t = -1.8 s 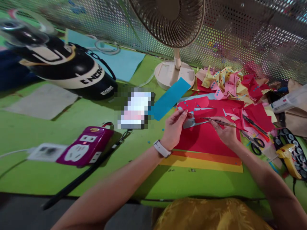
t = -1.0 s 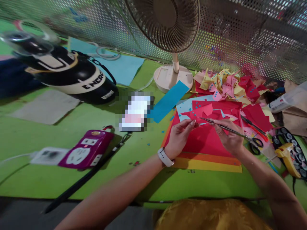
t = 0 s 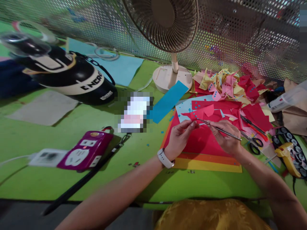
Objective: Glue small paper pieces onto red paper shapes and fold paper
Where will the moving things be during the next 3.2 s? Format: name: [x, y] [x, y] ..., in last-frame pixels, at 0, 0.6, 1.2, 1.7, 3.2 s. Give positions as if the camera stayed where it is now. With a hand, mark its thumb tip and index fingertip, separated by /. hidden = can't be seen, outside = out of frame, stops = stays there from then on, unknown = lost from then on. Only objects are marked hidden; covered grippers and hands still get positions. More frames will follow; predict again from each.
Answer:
red paper strip with blue dots: [198, 113] [199, 114] [201, 115] [205, 117] [191, 119]
metal tweezers: [221, 129] [222, 128] [222, 128] [234, 116] [225, 144]
right hand: [211, 127]/[207, 125] [212, 127]/[208, 124] [213, 126]/[209, 125] [226, 115]/[224, 103] [248, 150]/[236, 141]

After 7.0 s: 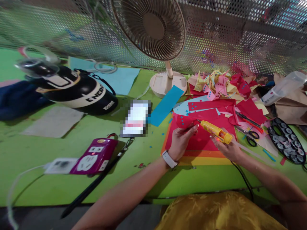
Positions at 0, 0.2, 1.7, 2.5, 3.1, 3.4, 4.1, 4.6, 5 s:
red paper strip with blue dots: [188, 121] [188, 121] [188, 119] [173, 109] [164, 105] [164, 105] [166, 106] [172, 110] [173, 110]
metal tweezers: [224, 141] [224, 141] [224, 141] [224, 141] [226, 137] [221, 126] [217, 121] [205, 119] [203, 121]
yellow hot glue gun: hidden [216, 132] hidden [288, 144] stops
left hand: [197, 127]/[197, 126] [197, 128]/[197, 126] [195, 124]/[193, 123] [180, 112]/[177, 112] [174, 108]/[172, 107] [173, 107]/[171, 107] [174, 108]/[172, 109] [180, 112]/[177, 112] [181, 113]/[177, 113]

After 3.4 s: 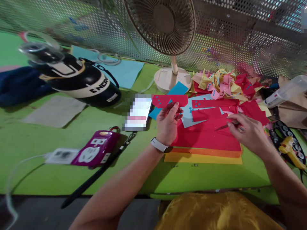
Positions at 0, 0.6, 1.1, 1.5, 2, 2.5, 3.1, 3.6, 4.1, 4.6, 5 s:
red paper strip with blue dots: [170, 101] [171, 102] [177, 106] [178, 107] [178, 107] [179, 106] [180, 107] [189, 114] [189, 113] [190, 114] [192, 115]
metal tweezers: [227, 125] [221, 120] [210, 117] [208, 119] [208, 118] [207, 119] [213, 116] [220, 113] stops
left hand: [179, 104]/[176, 104] [180, 105]/[177, 105] [185, 109]/[182, 109] [185, 110]/[182, 110] [186, 110]/[183, 110] [187, 110]/[183, 110] [188, 111]/[185, 112] [197, 119]/[195, 119] [196, 119]/[194, 119] [196, 119]/[194, 119] [195, 121]/[193, 121]
right hand: [230, 124]/[226, 120] [215, 124]/[213, 127] [202, 121]/[199, 118] [200, 121]/[197, 119] [201, 121]/[197, 119] [202, 121]/[197, 120] [206, 119]/[201, 117] [211, 116]/[206, 112] [211, 116]/[207, 114] [213, 115]/[211, 113] [214, 116]/[213, 113]

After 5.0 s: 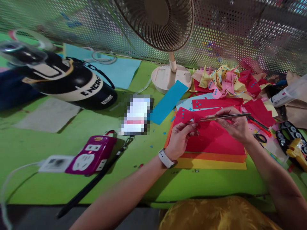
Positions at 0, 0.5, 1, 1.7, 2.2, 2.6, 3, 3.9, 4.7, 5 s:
right hand: [217, 120]/[216, 115] [216, 120]/[215, 117] [220, 116]/[222, 114] [219, 116]/[220, 115] [218, 118]/[219, 116] [220, 117]/[221, 115] [219, 116]/[221, 113] [221, 113]/[223, 111] stops

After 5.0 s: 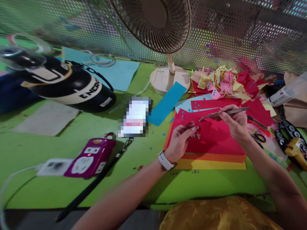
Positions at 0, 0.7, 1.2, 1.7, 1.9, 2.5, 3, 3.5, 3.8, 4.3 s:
red paper strip with blue dots: [192, 119] [195, 120] [197, 123] [198, 123] [198, 123] [198, 123] [196, 120] [193, 119] stops
metal tweezers: [224, 112] [225, 115] [218, 118] [217, 119] [217, 120] [217, 119] [228, 113] [223, 132] [226, 137] [226, 137]
left hand: [198, 128]/[195, 126] [200, 129]/[198, 127] [202, 132]/[200, 130] [202, 132]/[201, 130] [202, 133]/[201, 130] [202, 133]/[201, 130] [199, 128]/[198, 124] [199, 125]/[196, 122] stops
right hand: [220, 113]/[221, 112] [216, 113]/[211, 115] [208, 124]/[207, 126] [206, 125]/[208, 127] [206, 126]/[207, 128] [206, 127]/[206, 127] [219, 112]/[217, 116] [222, 133]/[218, 130] [258, 143]/[253, 138] [294, 161]/[298, 154]

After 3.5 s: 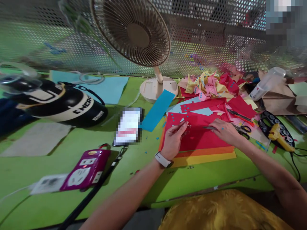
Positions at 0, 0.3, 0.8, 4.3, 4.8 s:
yellow hot glue gun: [279, 137] [279, 137] [278, 135] [211, 130] [211, 130]
right hand: [212, 130]/[208, 128] [244, 133]/[240, 130] [280, 145]/[282, 138] [209, 139]/[208, 136] [210, 138]/[208, 137]

